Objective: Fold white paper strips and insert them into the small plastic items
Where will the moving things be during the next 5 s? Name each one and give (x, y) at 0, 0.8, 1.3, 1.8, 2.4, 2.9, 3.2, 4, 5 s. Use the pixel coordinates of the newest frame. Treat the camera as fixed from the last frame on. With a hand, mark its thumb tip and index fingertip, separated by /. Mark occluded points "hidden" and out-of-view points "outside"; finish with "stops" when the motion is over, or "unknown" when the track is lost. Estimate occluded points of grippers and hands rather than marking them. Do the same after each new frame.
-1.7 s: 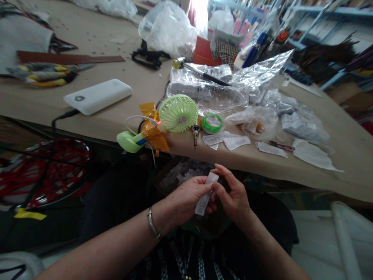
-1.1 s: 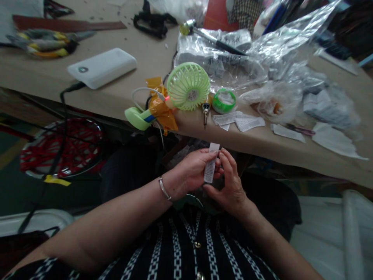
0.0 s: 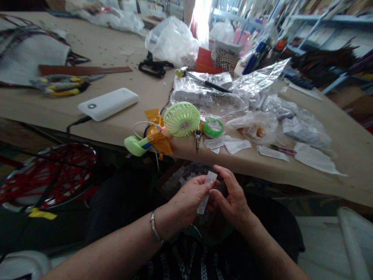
white printed paper strip: (206, 193) (206, 187) (202, 176) (197, 164) (196, 160) (195, 158) (195, 164) hidden hidden
left hand: (216, 180)/(219, 184) (215, 180)/(216, 185) (208, 177)/(208, 188) (195, 161)/(198, 165) (193, 156)/(196, 162) (193, 155)/(196, 161) (192, 161)/(195, 166) (198, 174)/(201, 178) (218, 171)/(220, 173)
right hand: (213, 190)/(215, 168) (217, 176)/(214, 175) (207, 172)/(208, 176) (199, 161)/(199, 164) (200, 157)/(199, 159) (200, 155)/(200, 158) (199, 162)/(199, 163) (217, 153)/(213, 152) (242, 159)/(238, 157)

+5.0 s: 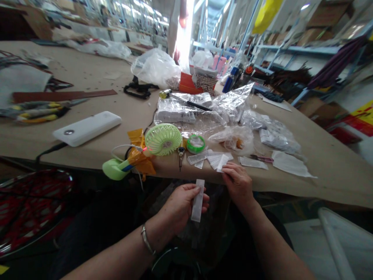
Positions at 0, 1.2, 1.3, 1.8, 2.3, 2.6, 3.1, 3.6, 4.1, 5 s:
white printed paper strip: (198, 201) (197, 205) (196, 203) (197, 205) (195, 206) (195, 205) (194, 205) (192, 207) (192, 204) (193, 212)
left hand: (202, 187)/(205, 189) (203, 191)/(205, 191) (204, 191)/(205, 193) (203, 192)/(203, 194) (201, 192)/(203, 194) (201, 192)/(202, 195) (203, 201)/(205, 198) (200, 197)/(203, 197) (196, 190)/(200, 194) (201, 199)/(204, 205)
right hand: (225, 173)/(221, 171) (216, 202)/(212, 190) (236, 181)/(239, 166) (248, 178)/(246, 168) (246, 178)/(244, 170) (251, 177)/(247, 174) (194, 213)/(187, 216) (195, 214)/(190, 216) (192, 211)/(189, 213) (198, 195)/(199, 194)

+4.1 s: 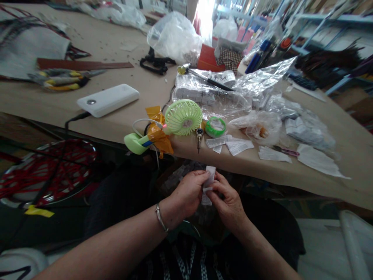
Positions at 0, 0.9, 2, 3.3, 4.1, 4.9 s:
white printed paper strip: (208, 186) (209, 193) (208, 201) (203, 191) (198, 165) (197, 160)
left hand: (213, 173)/(217, 177) (218, 182)/(220, 188) (225, 196)/(220, 203) (216, 182)/(212, 194) (197, 162)/(200, 166) (194, 157)/(198, 163)
right hand: (208, 192)/(205, 193) (215, 178)/(214, 178) (211, 195)/(205, 179) (212, 177)/(211, 181) (202, 162)/(201, 165) (202, 157)/(200, 160)

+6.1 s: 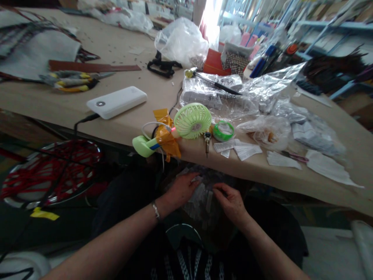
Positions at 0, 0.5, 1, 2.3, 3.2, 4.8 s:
left hand: (197, 181)/(199, 178) (195, 212)/(193, 211) (197, 212)/(195, 210) (195, 211)/(195, 209) (196, 211)/(196, 211) (195, 211)/(194, 205)
right hand: (215, 189)/(211, 189) (201, 220)/(197, 216) (203, 221)/(200, 219) (204, 225)/(200, 221) (202, 225)/(200, 223) (209, 228)/(206, 225)

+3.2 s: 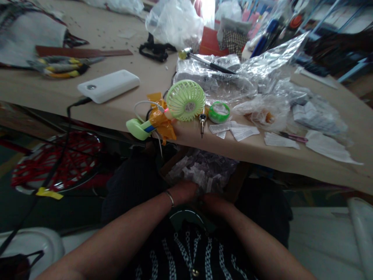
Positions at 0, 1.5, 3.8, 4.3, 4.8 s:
left hand: (195, 194)/(195, 194) (194, 195)/(193, 190) (210, 184)/(212, 186) (210, 181)/(212, 185) unknown
right hand: (202, 206)/(200, 206) (208, 209)/(206, 207) (218, 121)/(221, 106) (231, 129)/(232, 134) (218, 139)/(215, 134)

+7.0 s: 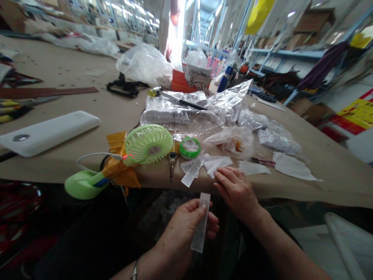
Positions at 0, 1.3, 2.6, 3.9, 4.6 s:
white printed paper strip: (200, 223) (204, 219) (202, 225) (187, 239) (172, 200)
left hand: (210, 203)/(211, 206) (211, 204)/(212, 205) (212, 210)/(213, 213) (197, 218)/(202, 224) (174, 201)/(180, 205)
right hand: (218, 182)/(214, 173) (241, 191)/(245, 174) (209, 239)/(202, 241) (199, 215)/(197, 203) (177, 197)/(179, 198)

